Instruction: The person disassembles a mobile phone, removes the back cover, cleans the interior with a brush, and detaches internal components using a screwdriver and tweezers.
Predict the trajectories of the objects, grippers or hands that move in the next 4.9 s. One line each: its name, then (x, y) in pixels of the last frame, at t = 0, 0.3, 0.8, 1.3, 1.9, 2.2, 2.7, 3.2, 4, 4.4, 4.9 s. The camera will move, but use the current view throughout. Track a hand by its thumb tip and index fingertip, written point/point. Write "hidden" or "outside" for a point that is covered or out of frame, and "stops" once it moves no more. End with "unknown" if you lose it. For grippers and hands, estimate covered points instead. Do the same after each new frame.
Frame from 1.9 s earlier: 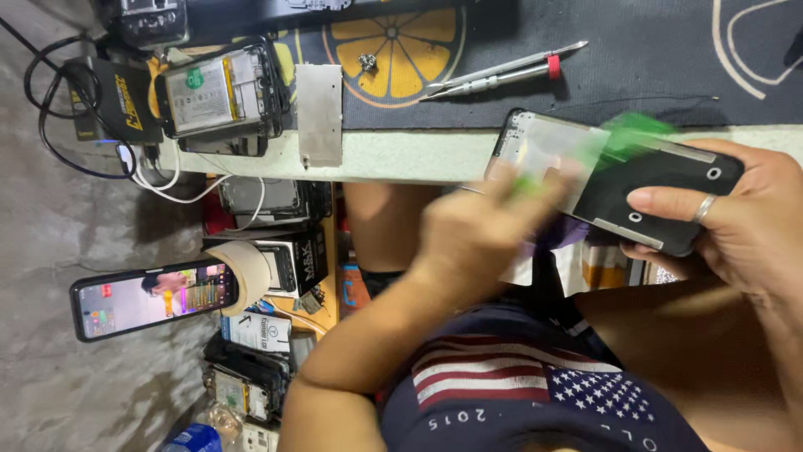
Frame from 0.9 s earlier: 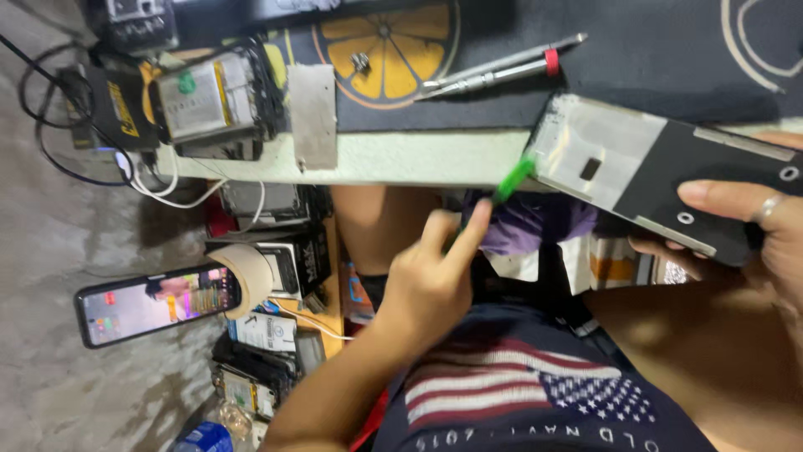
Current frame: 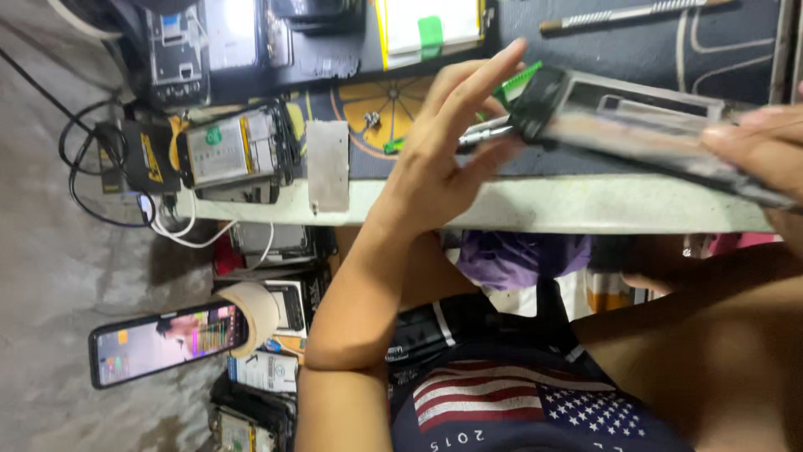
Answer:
opened phone chassis: (646, 132) (656, 24) (659, 50) (648, 132) (655, 152) (651, 151) (646, 153) (627, 156) (631, 174) (597, 164) (577, 152)
black speaker module: (537, 100) (509, 61) (532, 57) (567, 118) (576, 137) (575, 136) (576, 135) (572, 129) (581, 126) (562, 136) (569, 134)
red-capped screwdriver: (487, 134) (487, 134) (487, 134) (487, 134) (487, 134) (497, 115) (498, 122) (480, 125) stops
left hand: (509, 136)/(514, 73) (497, 85)/(508, 62) (534, 96)/(525, 101) (506, 135)/(508, 114) (477, 128)/(480, 113) (483, 134)/(489, 110) (487, 136)/(491, 114) (469, 130)/(464, 110) (413, 130)/(395, 131) (446, 106)/(435, 97) (574, 69)/(578, 53)
right hand: (711, 177)/(710, 145) (739, 100)/(734, 51) (663, 138)/(661, 41) (655, 191)/(635, 99) (663, 210)/(643, 116) (660, 214)/(642, 117) (658, 220)/(644, 119) (641, 201)/(643, 132) (667, 132)/(682, 123) (579, 183)/(586, 128) (552, 191)/(567, 126)

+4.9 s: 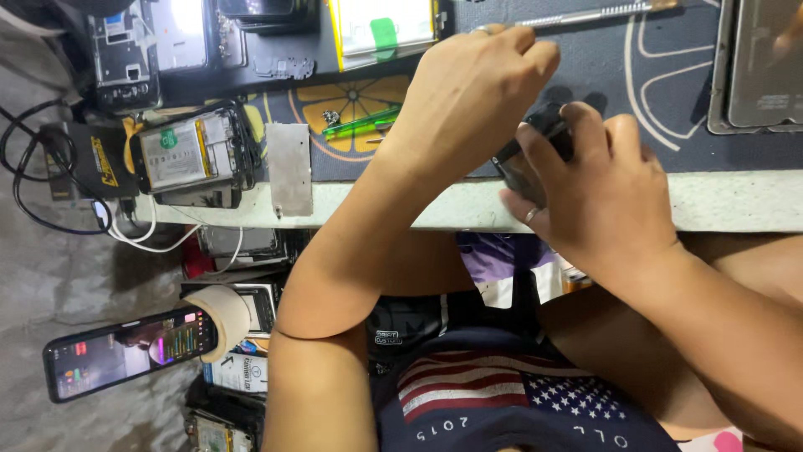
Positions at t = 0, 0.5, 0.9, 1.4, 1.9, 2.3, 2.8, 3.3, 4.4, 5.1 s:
opened phone chassis: (533, 157) (557, 210) (555, 212) (540, 207) (539, 197) (537, 201) stops
metal craft knife: (596, 14) (501, 110) (426, 186) (406, 232) (467, 242) (474, 249) (486, 254) (488, 257) (478, 255) (476, 250)
black speaker module: (527, 138) (516, 144) (515, 145) (512, 135) (511, 136) (510, 139) (510, 136) (512, 138) stops
right hand: (511, 196)/(522, 133) (534, 155)/(533, 122) (533, 155)/(526, 126) (533, 147)/(530, 126) (528, 151)/(520, 127) (516, 152)/(518, 125) (518, 152)/(520, 125) (518, 147)/(520, 123) (515, 157)/(527, 123) (513, 155)/(527, 124)

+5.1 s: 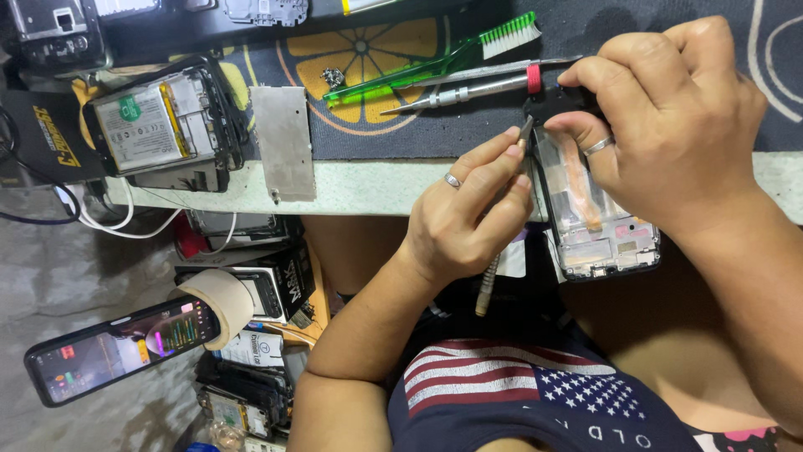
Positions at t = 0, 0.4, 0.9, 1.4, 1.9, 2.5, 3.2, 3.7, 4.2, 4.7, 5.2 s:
opened phone chassis: (590, 188) (590, 191) (590, 192) (598, 190) (618, 203) (595, 204) (558, 205) (560, 208) (560, 204) (570, 203) (565, 212)
metal craft knife: (499, 232) (503, 241) (468, 235) (478, 208) (495, 227) (505, 214) (462, 219) (458, 210) (477, 160) (504, 248) (517, 260)
black speaker module: (558, 103) (556, 105) (557, 107) (565, 103) (586, 112) (592, 119) (572, 127) (577, 129) (581, 127) (584, 121) (566, 130)
left hand: (523, 187)/(518, 180) (521, 195)/(515, 183) (499, 180)/(481, 185) (502, 175)/(489, 177) (562, 170)/(533, 171) (563, 161)/(548, 162) (529, 183)/(519, 177) (535, 179)/(517, 168) (542, 162)/(524, 140) (541, 186)/(537, 175) (539, 203)/(517, 218)
right hand: (561, 126)/(587, 87) (562, 126)/(585, 89) (550, 129)/(574, 83) (549, 126)/(573, 86) (600, 92)/(595, 72) (618, 140)/(607, 62) (608, 151)/(601, 70) (612, 155)/(606, 73) (607, 155)/(601, 74) (594, 151)/(593, 98) (582, 144)/(588, 104)

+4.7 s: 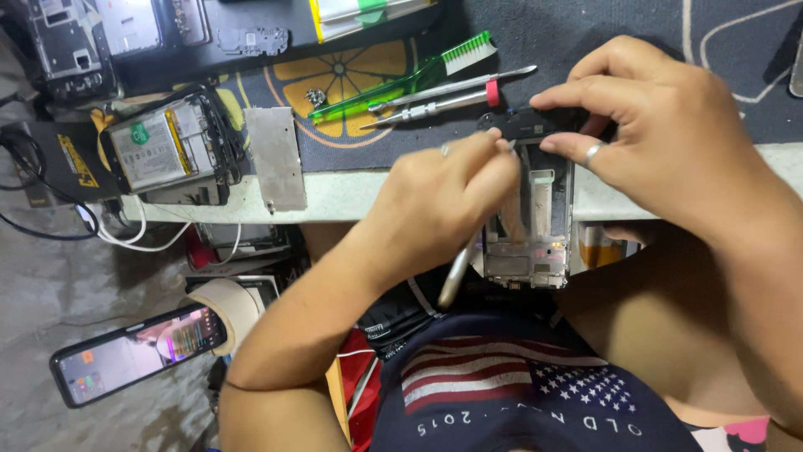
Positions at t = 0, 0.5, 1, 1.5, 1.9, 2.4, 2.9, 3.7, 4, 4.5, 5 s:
opened phone chassis: (532, 201) (527, 209) (525, 216) (525, 214) (527, 212) (530, 205) (531, 209) (525, 219) (530, 213) (546, 191) (573, 196)
metal craft knife: (469, 245) (488, 255) (484, 254) (479, 261) (481, 260) (484, 248) (483, 254) (463, 259) (420, 186) (425, 127) (415, 129)
black speaker module: (529, 123) (511, 133) (508, 140) (514, 141) (518, 138) outside outside outside stops
left hand: (500, 185)/(494, 175) (503, 202)/(482, 217) (510, 216)/(484, 218) (496, 196)/(481, 208) (502, 195)/(486, 208) (515, 195)/(493, 197) (513, 190)/(495, 198) (485, 196)/(468, 207) (447, 186)/(397, 187) (423, 142)/(398, 136) (518, 213)/(500, 200)
right hand: (550, 150)/(542, 101) (537, 144)/(537, 107) (532, 146)/(539, 117) (539, 149)/(548, 122) (531, 152)/(545, 116) (664, 25)/outside (656, 45)/outside (573, 155)/(583, 122) (560, 156)/(560, 112) (604, 140)/(641, 111) (677, 97)/(688, 76)

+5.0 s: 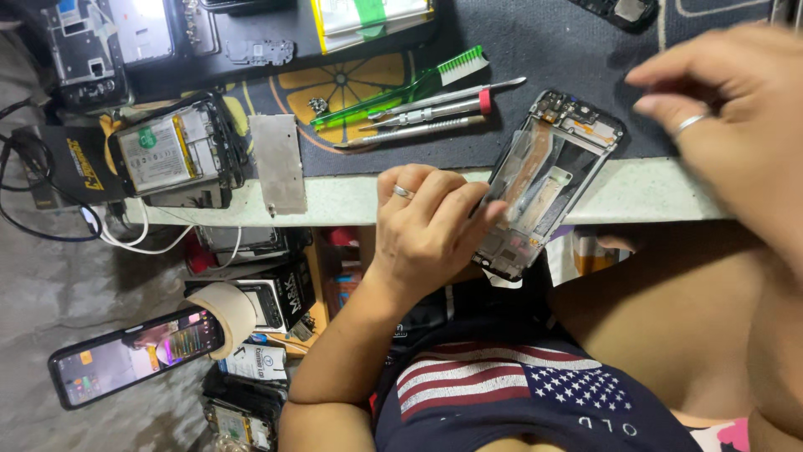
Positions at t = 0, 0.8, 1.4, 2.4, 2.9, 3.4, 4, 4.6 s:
opened phone chassis: (547, 186) (539, 183) (520, 200) (531, 170) (521, 163) (517, 168) (516, 158) (515, 167)
left hand: (499, 204)/(482, 191) (483, 182)/(467, 193) (486, 184)/(472, 189) (478, 176)/(464, 189) (468, 177)/(456, 195) (471, 175)/(458, 197) (469, 173)/(455, 192) (481, 187)/(484, 166)
right hand: (634, 99)/(643, 82) (681, 89)/(706, 97) (544, 147)/(508, 130) (499, 225)/(500, 197) (516, 203)/(521, 198) (525, 199)/(538, 201) (515, 187)/(492, 163) (546, 177)/(507, 140)

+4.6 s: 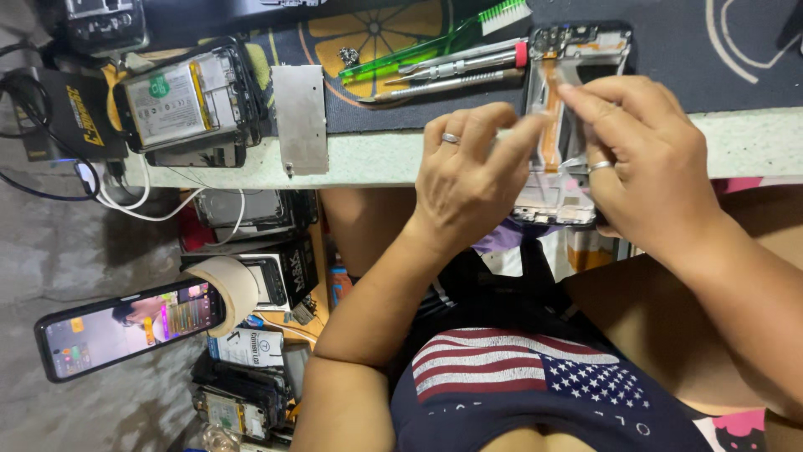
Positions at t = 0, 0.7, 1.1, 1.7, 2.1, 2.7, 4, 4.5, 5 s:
opened phone chassis: (567, 123) (582, 107) (593, 103) (592, 114) (608, 142) (567, 122) (590, 111) (603, 110) (602, 117)
left hand: (526, 145)/(535, 120) (540, 162)/(557, 142) (520, 180)/(554, 160) (552, 185)/(563, 147) (545, 216)/(531, 193) (516, 132)/(511, 104) (540, 90)/(521, 88) (565, 178)/(578, 147) (563, 169)/(561, 145)
right hand: (597, 137)/(565, 90) (606, 134)/(569, 99) (629, 143)/(582, 116) (604, 119)/(601, 109) (629, 148)/(606, 145) (577, 100)/(578, 103) (613, 160)/(607, 146) (614, 156)/(619, 149) (613, 156)/(627, 147)

